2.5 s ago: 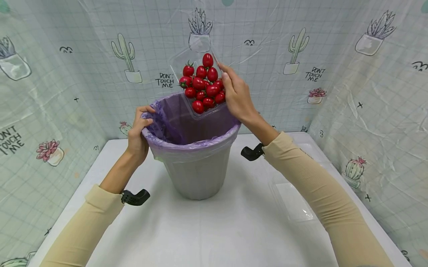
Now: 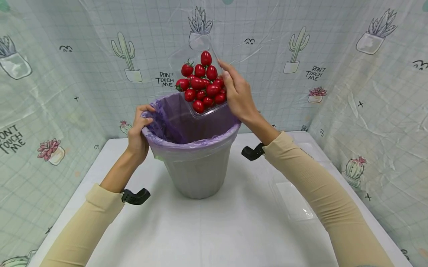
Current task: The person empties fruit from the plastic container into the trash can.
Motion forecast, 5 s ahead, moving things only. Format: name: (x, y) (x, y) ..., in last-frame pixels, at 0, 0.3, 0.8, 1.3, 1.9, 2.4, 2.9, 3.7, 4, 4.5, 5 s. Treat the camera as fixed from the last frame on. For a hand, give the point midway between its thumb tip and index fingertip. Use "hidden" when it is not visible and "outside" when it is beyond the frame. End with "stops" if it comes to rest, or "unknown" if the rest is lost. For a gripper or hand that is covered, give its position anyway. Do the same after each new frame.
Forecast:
bunch of red cherry tomatoes: (202, 84) (204, 84) (204, 84) (204, 84) (205, 87) (206, 87) (206, 87) (206, 88) (206, 92) stops

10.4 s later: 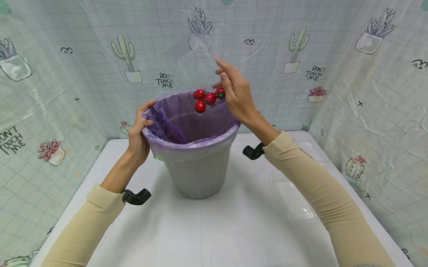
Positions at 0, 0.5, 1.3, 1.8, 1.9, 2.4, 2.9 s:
clear plastic container: (196, 72) (194, 72) (199, 76) (265, 75) (270, 85) (273, 136) (273, 154)
right hand: (217, 66) (215, 67) (222, 61) (285, 66) (289, 78) (287, 124) (284, 146)

